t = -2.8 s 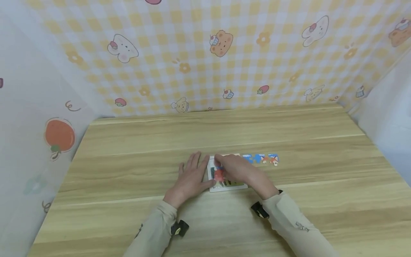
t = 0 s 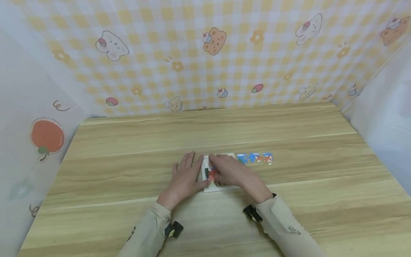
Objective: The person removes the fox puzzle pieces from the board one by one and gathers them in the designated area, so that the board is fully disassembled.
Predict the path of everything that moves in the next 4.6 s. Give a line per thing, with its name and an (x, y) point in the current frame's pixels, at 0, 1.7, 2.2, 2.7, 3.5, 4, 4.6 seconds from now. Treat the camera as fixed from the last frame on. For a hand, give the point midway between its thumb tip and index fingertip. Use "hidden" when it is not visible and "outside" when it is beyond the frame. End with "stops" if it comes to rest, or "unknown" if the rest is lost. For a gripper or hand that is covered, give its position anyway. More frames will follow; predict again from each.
orange and dark green puzzle piece: (211, 174) (250, 157) (270, 156) (268, 159) (247, 171) stops
right hand: (211, 173) (252, 157) (273, 156) (272, 162) (251, 172) stops

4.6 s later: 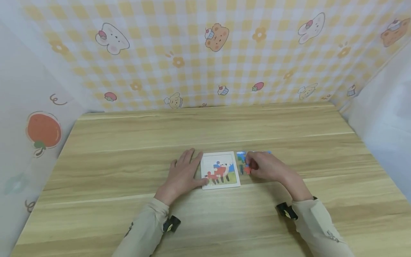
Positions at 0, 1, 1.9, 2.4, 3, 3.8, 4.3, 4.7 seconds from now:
right hand: (249, 170) (235, 169) (220, 170) (220, 171) (218, 171) (217, 171) (219, 172) (224, 166)

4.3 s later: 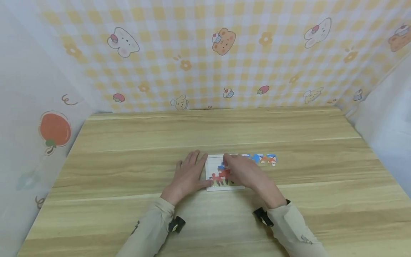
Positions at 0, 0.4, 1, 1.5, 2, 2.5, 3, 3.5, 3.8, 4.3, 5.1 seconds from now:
orange and blue fox back puzzle piece: (223, 170) (228, 166) (258, 165) (264, 170) (263, 171) (262, 171) (263, 171) (262, 171) (262, 171) hidden hidden
right hand: (223, 173) (229, 168) (261, 167) (268, 170) (265, 172) (264, 173) (265, 173) (264, 173) (264, 172) (249, 173) (235, 174)

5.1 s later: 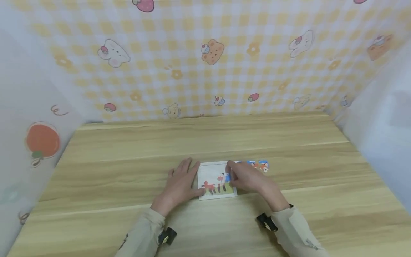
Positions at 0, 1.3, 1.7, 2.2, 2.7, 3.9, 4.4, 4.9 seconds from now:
white and blue fox chest puzzle piece: (225, 178) (225, 178) (225, 177) (228, 174) (246, 168) (266, 176) stops
right hand: (227, 180) (228, 179) (227, 179) (231, 176) (248, 171) (271, 178) (271, 178) (270, 174)

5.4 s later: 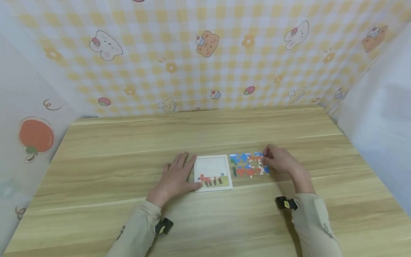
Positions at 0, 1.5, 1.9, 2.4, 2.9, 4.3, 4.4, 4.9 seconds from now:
right hand: (262, 158) (218, 175) (203, 179) (203, 182) stops

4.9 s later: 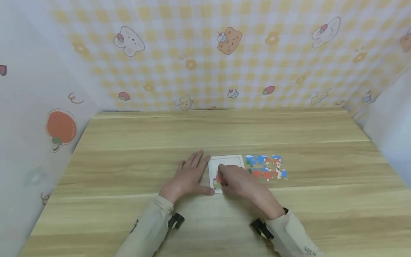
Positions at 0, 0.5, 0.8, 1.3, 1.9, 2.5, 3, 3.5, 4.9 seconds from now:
white square puzzle board: (228, 173) (228, 173) (228, 173) (228, 173) (228, 173) (228, 173) (228, 179) hidden (228, 190)
light green and orange corner puzzle piece: (218, 182) (218, 182) (218, 183) (217, 182) (217, 182) (221, 179) (247, 178) (268, 179) (258, 191)
right hand: (220, 185) (219, 185) (219, 185) (219, 183) (218, 185) (222, 181) (249, 181) (269, 184) (259, 195)

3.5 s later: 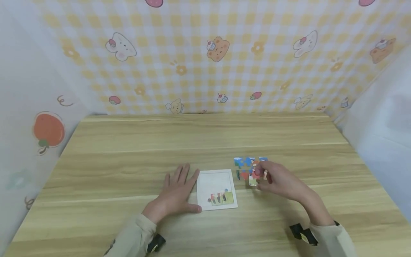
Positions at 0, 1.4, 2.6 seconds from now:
light green and orange corner puzzle piece: (254, 179) (246, 191) (245, 191)
right hand: (256, 184) (247, 195) (246, 194)

